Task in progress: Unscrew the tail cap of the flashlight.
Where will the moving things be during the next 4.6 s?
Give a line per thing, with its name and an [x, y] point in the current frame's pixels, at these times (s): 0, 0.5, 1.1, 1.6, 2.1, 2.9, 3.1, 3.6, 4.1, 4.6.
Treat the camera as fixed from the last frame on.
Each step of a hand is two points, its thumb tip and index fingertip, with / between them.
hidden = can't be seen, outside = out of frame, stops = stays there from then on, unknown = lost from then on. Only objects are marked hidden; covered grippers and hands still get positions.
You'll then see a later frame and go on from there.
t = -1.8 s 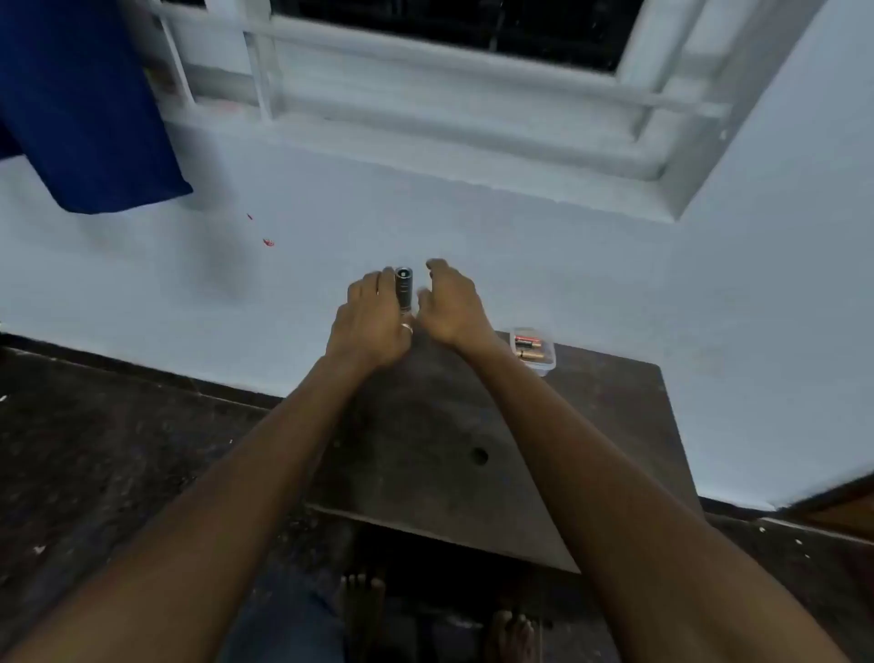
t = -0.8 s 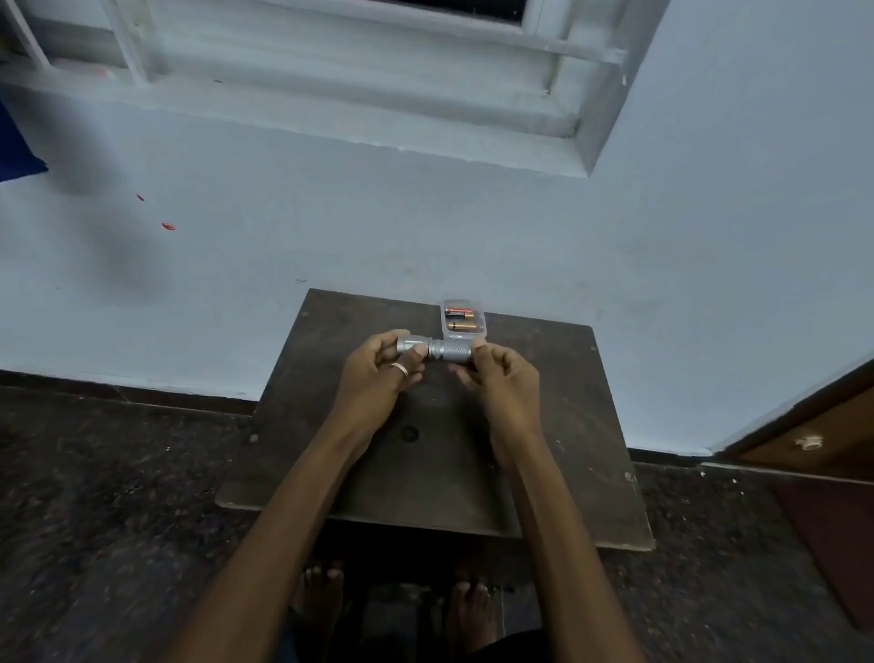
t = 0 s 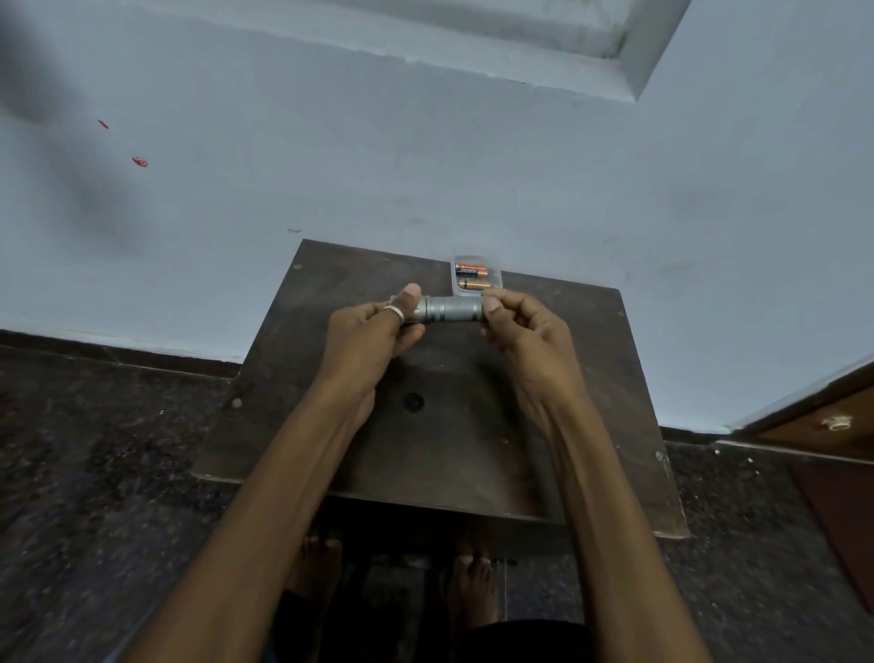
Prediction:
silver flashlight body: [437, 309] [437, 312] [427, 305] [426, 305] [427, 301] [423, 303] stops
left hand: [413, 288]/[418, 308] [411, 288]/[416, 301] [401, 284]/[406, 296] [399, 282]/[406, 295] [398, 279]/[404, 291] [394, 278]/[400, 290] stops
right hand: [488, 305]/[481, 297] [487, 307]/[479, 311] [480, 299]/[470, 308] [481, 289]/[468, 302] [474, 318]/[476, 290] [478, 292]/[465, 305] [478, 298]/[467, 316] [475, 295]/[460, 319] [467, 323]/[470, 299] [470, 324]/[472, 296]

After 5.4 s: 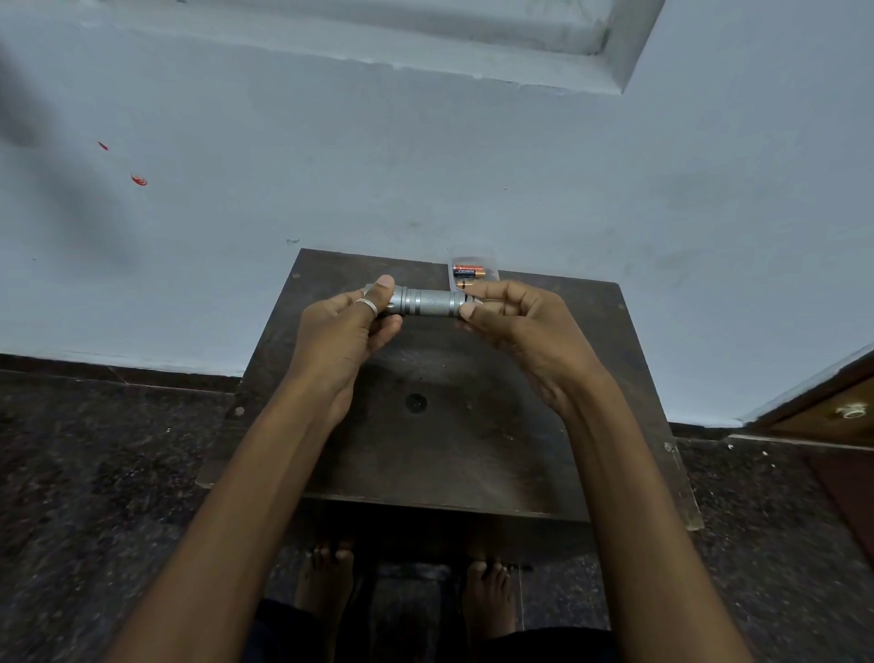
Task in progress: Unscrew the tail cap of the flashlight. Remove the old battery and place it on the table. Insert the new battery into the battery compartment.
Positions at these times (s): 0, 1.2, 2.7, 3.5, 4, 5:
silver flashlight body: [417, 302] [414, 290] [392, 304] [387, 296] stops
flashlight tail cap: [471, 303] [474, 353] stops
black battery holder: hidden [470, 300] [501, 273] [482, 298] [467, 318] [467, 318]
copper-coloured battery: hidden hidden [501, 277] [483, 302] [470, 315] [472, 312]
left hand: [387, 279]/[393, 290] [386, 270]/[384, 271] [409, 330]/[384, 317] [434, 343]/[426, 374] [455, 313]/[477, 321] [452, 316]/[468, 321]
right hand: [466, 314]/[465, 295] [495, 281]/[472, 293] [523, 261]/[516, 265] [498, 273]/[495, 283] [479, 284]/[484, 294] [459, 331]/[480, 279]

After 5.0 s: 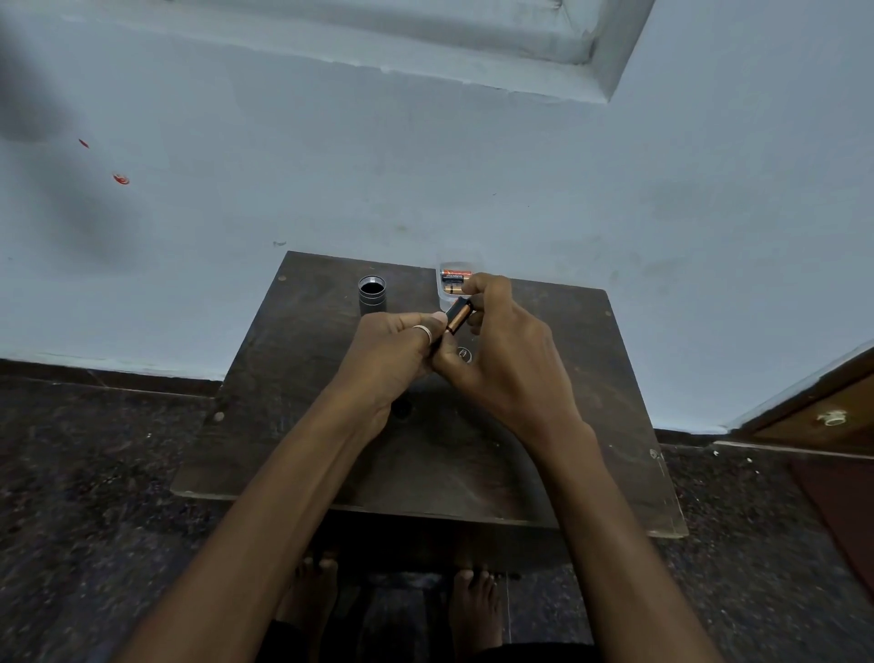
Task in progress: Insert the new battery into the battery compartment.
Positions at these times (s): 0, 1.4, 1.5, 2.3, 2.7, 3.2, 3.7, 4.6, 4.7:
copper-coloured battery: [459, 317] [491, 348] [489, 345] hidden hidden [471, 354] stops
yellow and silver battery: hidden [445, 320] [446, 319] [445, 317] [444, 320] [446, 321] [451, 321] [510, 323] [499, 338]
right hand: [445, 336]/[467, 283] [490, 346]/[500, 334] [487, 343]/[499, 332] [439, 335]/[453, 290] [445, 335]/[455, 303] [447, 333]/[453, 305] [453, 338]/[465, 297] [501, 325]/[498, 343] [494, 340]/[497, 349]

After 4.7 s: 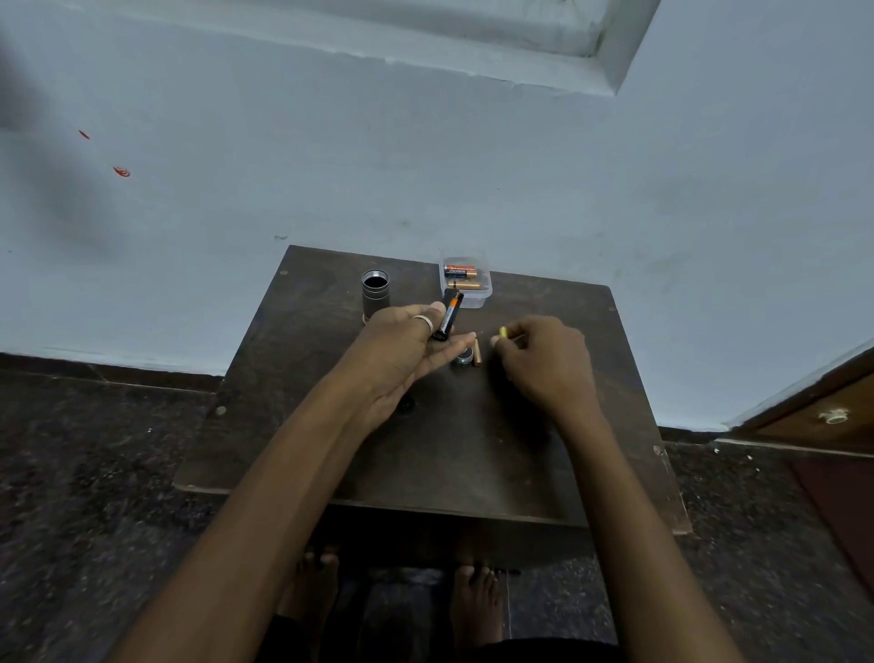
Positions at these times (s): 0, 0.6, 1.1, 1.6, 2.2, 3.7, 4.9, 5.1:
yellow and silver battery: [503, 334] [477, 338] stops
orange and silver battery: [452, 310] [458, 308] [451, 310] [454, 310] [522, 335] [484, 335] stops
copper-coloured battery: [464, 284] [464, 284] [464, 284] [464, 284] [464, 284] [462, 244] [448, 306] [441, 310]
right hand: [498, 336]/[500, 345] [457, 313]/[463, 295] [440, 339]/[463, 293] [441, 334]/[469, 297] [515, 329]/[530, 321] [474, 258]/[457, 249] [442, 321]/[456, 287] [433, 345]/[445, 286]

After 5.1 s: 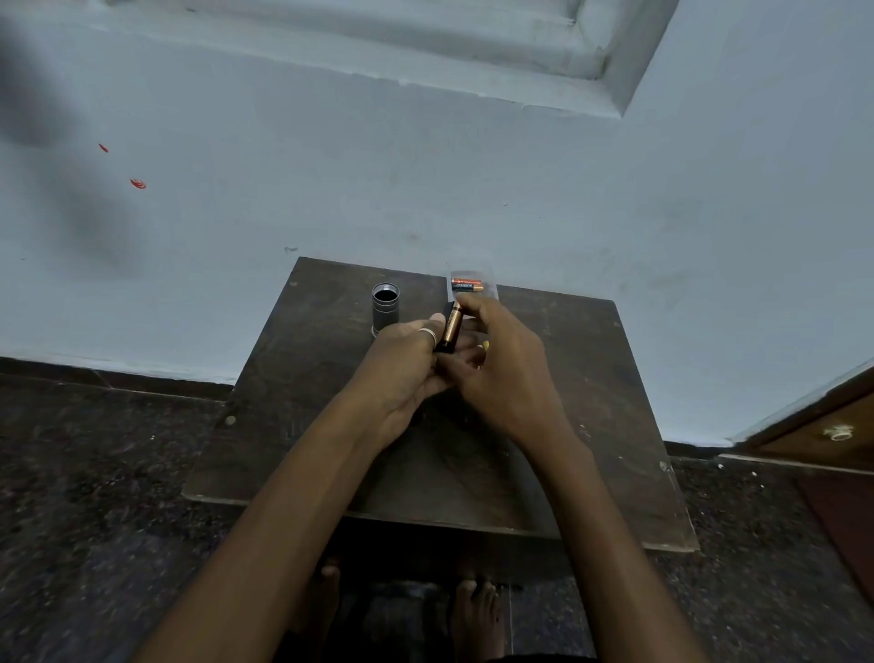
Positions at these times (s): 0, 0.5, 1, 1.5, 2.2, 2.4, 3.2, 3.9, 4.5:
black and copper battery: [467, 287] [467, 287] [467, 287] [467, 287] [457, 278] [476, 265] [450, 328] [458, 317] [456, 323]
left hand: [443, 316]/[476, 325] [455, 315]/[474, 325] [450, 318]/[470, 328] [439, 322]/[457, 334] [441, 330]/[456, 336] [440, 328]/[455, 337] [441, 329]/[461, 331] [462, 329]/[474, 329] [453, 328]/[472, 326]
right hand: [441, 359]/[454, 300] [450, 355]/[459, 298] [450, 352]/[465, 292] [489, 289]/[472, 281] [468, 278]/[467, 271] [487, 272]/[476, 259] [453, 339]/[449, 332] [455, 350]/[474, 284] [458, 356]/[480, 278]

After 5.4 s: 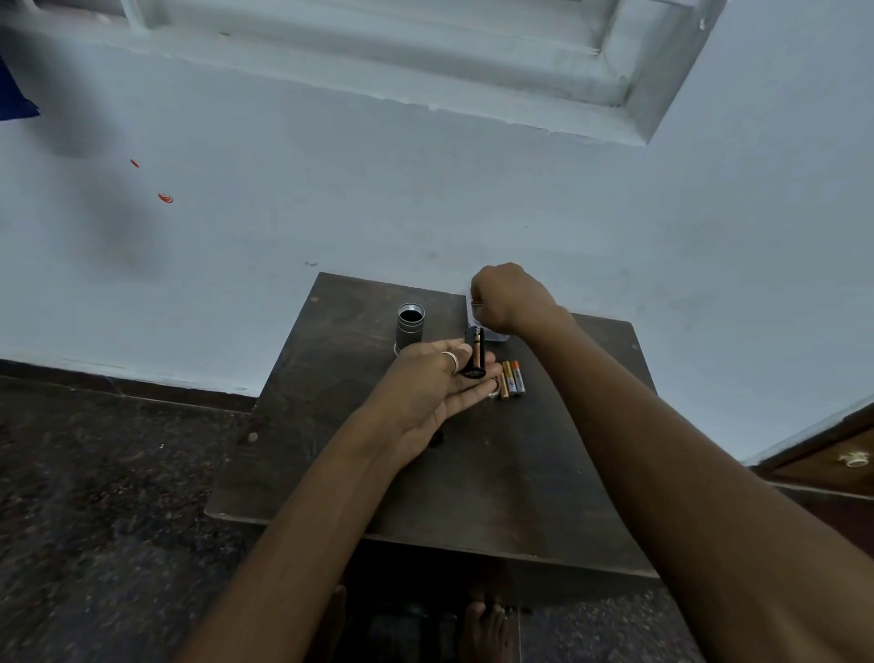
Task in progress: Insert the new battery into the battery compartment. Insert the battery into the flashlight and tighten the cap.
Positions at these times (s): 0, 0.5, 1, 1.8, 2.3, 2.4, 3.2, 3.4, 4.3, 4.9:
silver flashlight body: [410, 328] [410, 328] [410, 328] [410, 328] [410, 328] [410, 328] [410, 328] [410, 328] [454, 349] [455, 349]
black battery holder: [474, 353] [475, 352] [476, 354] [480, 357] [480, 359] [480, 359] [504, 352] [526, 342] [508, 335] [497, 335]
copper-coloured battery: [477, 353] [478, 350] [478, 356] hidden hidden hidden [500, 347] [501, 343] [507, 327] hidden
red battery: hidden hidden [509, 322] [486, 353] [483, 353] [484, 351] [510, 359] [532, 350] [512, 342] [500, 343]
left hand: [466, 351]/[479, 346] [466, 352]/[482, 347] [466, 358]/[490, 347] [469, 358]/[492, 350] [487, 363]/[495, 362] [489, 362]/[497, 361] [483, 356]/[443, 359] [444, 347]/[374, 314] [452, 364]/[455, 333] [450, 365]/[453, 334]
right hand: [490, 301]/[486, 303] [494, 302]/[486, 300] [512, 329]/[509, 312] [480, 374]/[492, 322] [472, 391]/[496, 318] [473, 392]/[497, 319] [521, 338]/[514, 342] [535, 333]/[533, 333] [527, 327]/[521, 330] [510, 325]/[519, 327]

